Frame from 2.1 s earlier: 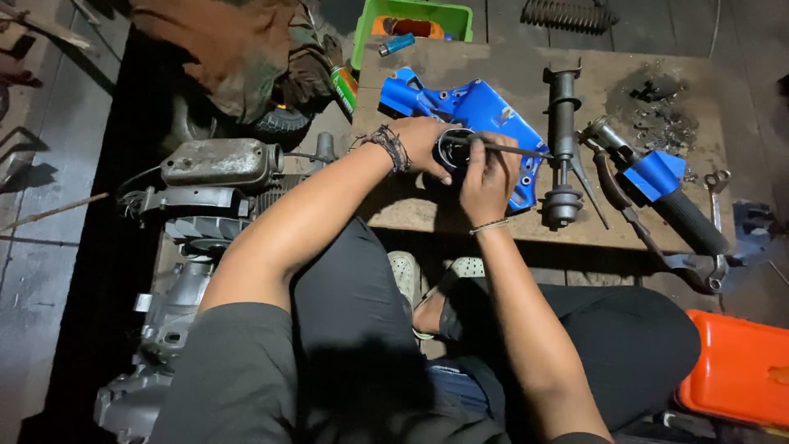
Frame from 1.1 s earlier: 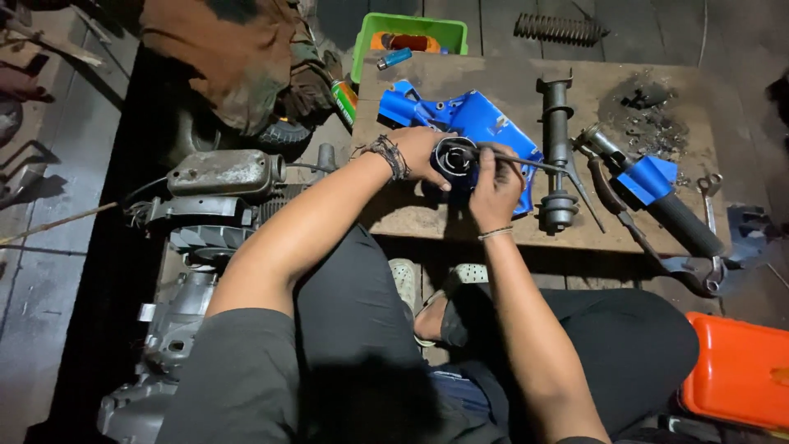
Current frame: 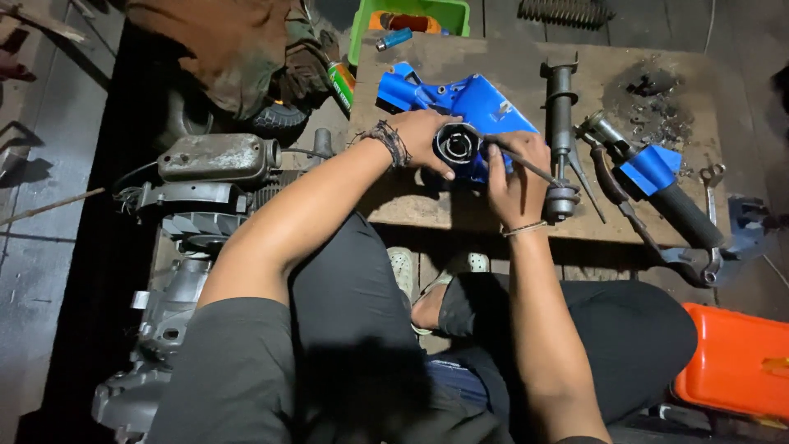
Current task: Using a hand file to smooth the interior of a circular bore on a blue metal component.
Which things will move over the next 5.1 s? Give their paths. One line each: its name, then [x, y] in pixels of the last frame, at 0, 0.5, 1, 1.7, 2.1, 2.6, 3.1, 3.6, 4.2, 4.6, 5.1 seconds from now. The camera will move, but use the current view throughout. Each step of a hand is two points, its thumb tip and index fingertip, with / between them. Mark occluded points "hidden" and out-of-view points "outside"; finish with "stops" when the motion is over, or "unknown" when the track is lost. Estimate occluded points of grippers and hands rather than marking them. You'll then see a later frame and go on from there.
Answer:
metal hand file: [520, 160] [517, 156] [534, 151] [505, 161] [539, 150] [546, 151] [513, 155] [513, 161] [509, 156] stops
left hand: [450, 178]/[458, 116] [451, 178]/[459, 118] [450, 178]/[459, 118] [451, 176]/[459, 116] [452, 179]/[458, 125] [465, 181]/[446, 134] [463, 181]/[456, 119] [455, 180]/[456, 122] stops
right hand: [492, 146]/[488, 139] [492, 148]/[488, 144] [509, 139]/[502, 134] [484, 142]/[483, 141] [514, 144]/[511, 145] [516, 143]/[516, 147] [496, 147]/[493, 147] [489, 148]/[488, 147] [485, 146]/[482, 141] [480, 146]/[475, 142] [479, 147]/[475, 142]

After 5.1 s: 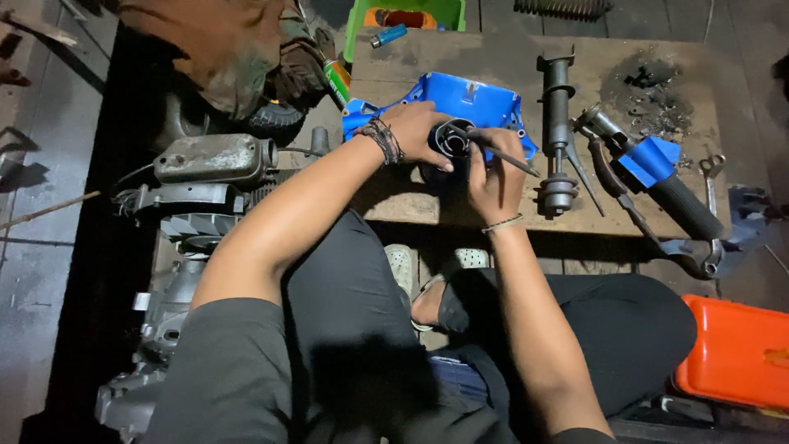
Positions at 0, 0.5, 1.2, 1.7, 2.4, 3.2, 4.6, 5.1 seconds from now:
metal hand file: [498, 153] [499, 153] [497, 157] [497, 161] [495, 158] [492, 158] [482, 157] [494, 150]

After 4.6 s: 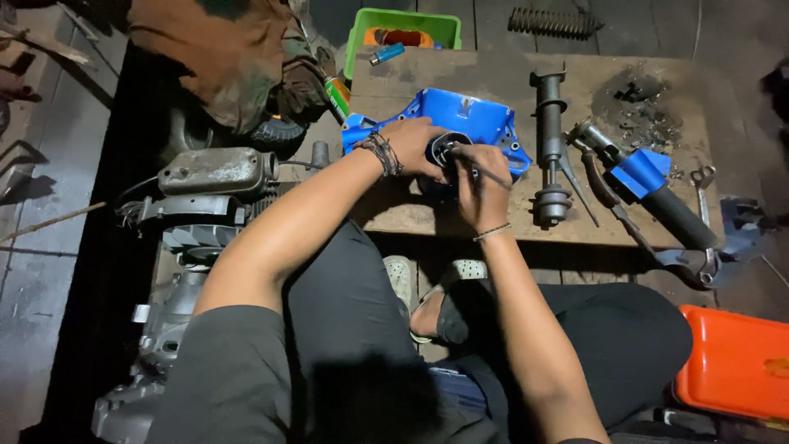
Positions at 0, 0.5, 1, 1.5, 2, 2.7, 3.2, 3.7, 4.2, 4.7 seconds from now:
metal hand file: [478, 168] [490, 161] [493, 169] [488, 175] [500, 175] [489, 174] [480, 175] [481, 177] [479, 181] [482, 183]
right hand: [458, 158]/[452, 154] [465, 154]/[463, 148] [467, 154]/[464, 149] [463, 156]/[458, 151] [471, 154]/[467, 147] [463, 159]/[459, 152] [460, 160]/[453, 154] stops

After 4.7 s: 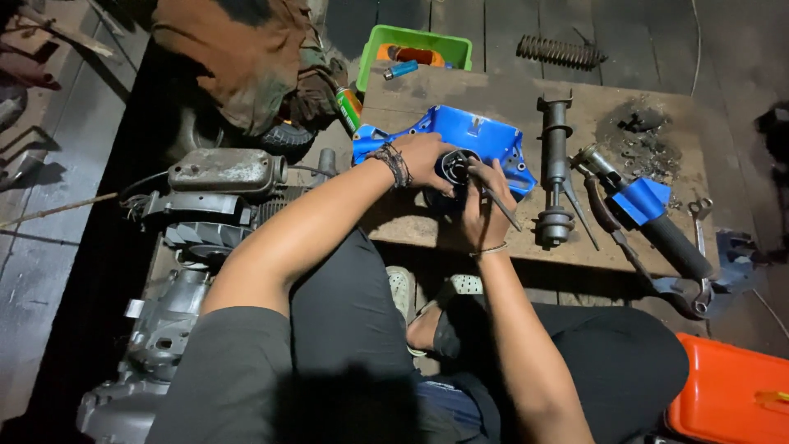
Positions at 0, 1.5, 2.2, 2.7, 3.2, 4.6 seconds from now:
metal hand file: [492, 196] [490, 184] [495, 188] [492, 188] [508, 183] [501, 183]

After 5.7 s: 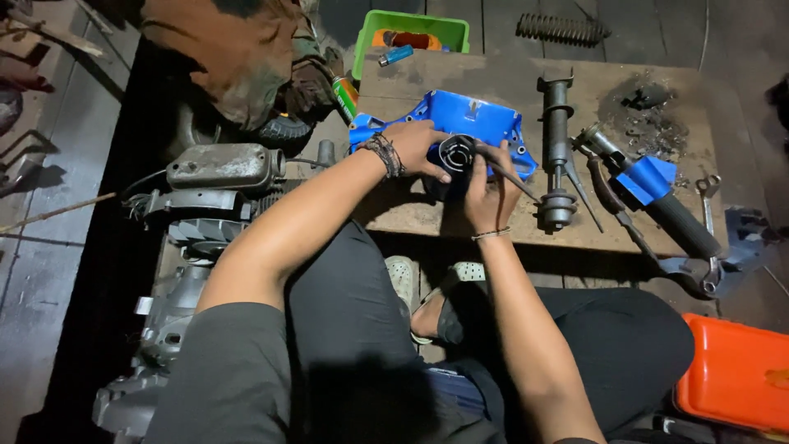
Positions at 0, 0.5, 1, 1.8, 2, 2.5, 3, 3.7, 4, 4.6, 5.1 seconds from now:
metal hand file: [507, 175] [485, 173] [491, 168] [503, 167] [502, 170] [499, 169] [495, 171] [499, 172] [497, 168] stops
right hand: [480, 152]/[474, 149] [462, 158]/[458, 154] [470, 156]/[466, 150] [478, 150]/[473, 146] [476, 151]/[474, 147] [473, 151]/[472, 147] [471, 154]/[468, 150] [474, 152]/[468, 147] [471, 152]/[465, 149] stops

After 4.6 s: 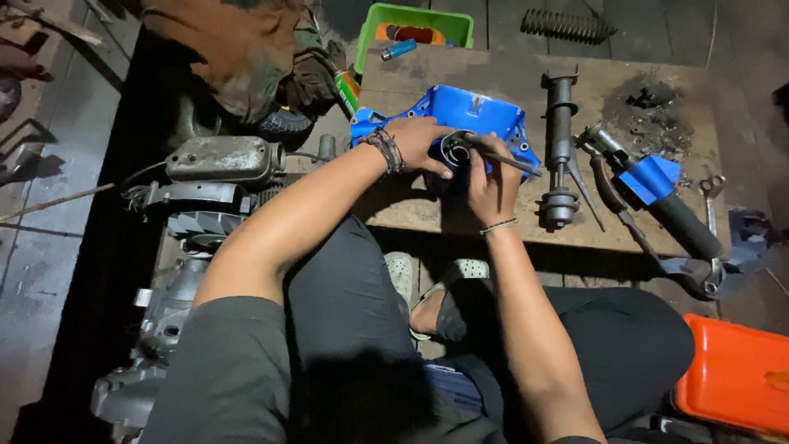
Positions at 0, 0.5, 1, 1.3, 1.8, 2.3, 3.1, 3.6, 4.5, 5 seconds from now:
metal hand file: [502, 158] [502, 161] [500, 162] [499, 166] [493, 162] [486, 160] [506, 157] [500, 162] [495, 155] [488, 166]
right hand: [475, 146]/[468, 141] [473, 149]/[466, 143] [470, 149]/[464, 144] [471, 149]/[464, 144] [466, 149]/[459, 146] [461, 152]/[455, 147] [470, 147]/[462, 141] [467, 152]/[460, 146] [469, 148]/[460, 141] [462, 157]/[453, 147]

